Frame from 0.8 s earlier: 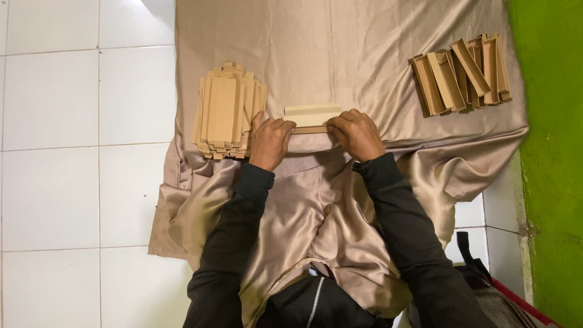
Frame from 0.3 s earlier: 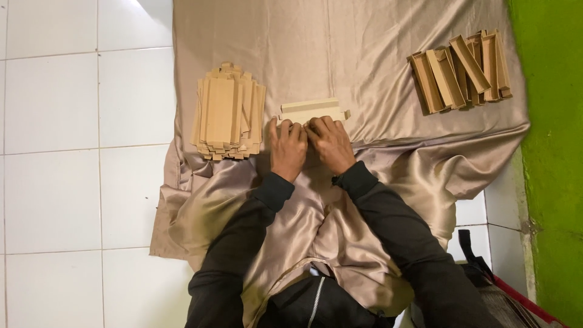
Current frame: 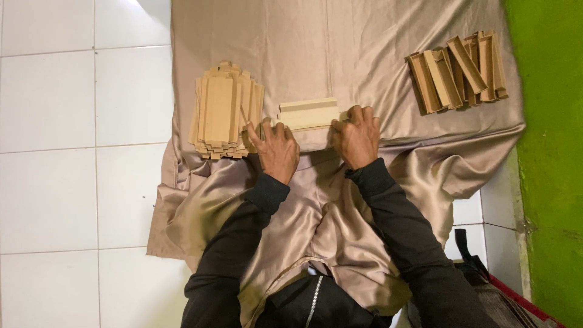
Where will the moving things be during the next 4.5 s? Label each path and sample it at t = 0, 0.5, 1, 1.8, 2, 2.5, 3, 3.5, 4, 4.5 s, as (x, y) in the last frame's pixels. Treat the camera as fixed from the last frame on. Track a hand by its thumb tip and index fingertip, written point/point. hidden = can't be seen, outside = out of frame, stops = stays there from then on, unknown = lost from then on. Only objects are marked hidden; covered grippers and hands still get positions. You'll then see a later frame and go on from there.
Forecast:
cardboard box blank: (309, 115) (303, 120) (309, 124) (312, 123) (312, 123) (308, 125) stops
left hand: (290, 140)/(283, 134) (303, 134)/(292, 114) (300, 140)/(301, 126) (301, 145)/(298, 140) (301, 148)/(295, 131) (305, 143)/(294, 133) (289, 131)/(293, 128) (289, 135)/(292, 134) (290, 133)/(282, 123) (296, 131)/(281, 115)
right hand: (336, 135)/(332, 124) (310, 171)/(307, 156) (319, 136)/(320, 127) (312, 144)/(309, 135) (314, 141)/(315, 136) (315, 153)/(314, 129) (322, 135)/(316, 128) (319, 132)/(321, 131) (323, 128)/(341, 118) (314, 130)/(335, 111)

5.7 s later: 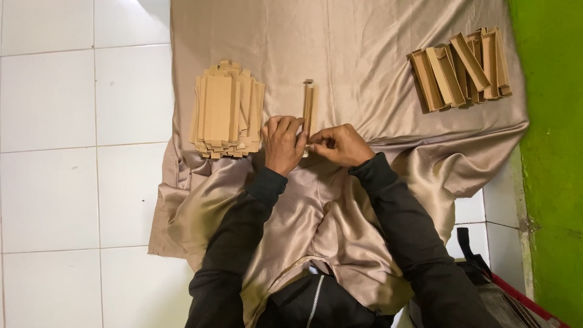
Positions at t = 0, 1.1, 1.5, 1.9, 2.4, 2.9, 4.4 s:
cardboard box blank: (308, 117) (304, 122) (306, 122) (304, 120) (307, 115) (306, 121) (306, 141)
left hand: (304, 133)/(302, 122) (297, 135)/(297, 124) (291, 124)/(288, 123) (286, 124)/(277, 112) (282, 125)/(276, 105) (292, 125)/(294, 118) (305, 137)/(310, 112)
right hand: (317, 143)/(316, 139) (318, 127)/(315, 123) (319, 123)/(329, 118) (312, 121)/(338, 107) (332, 114)/(336, 108) (325, 127)/(316, 117) (310, 131)/(316, 109)

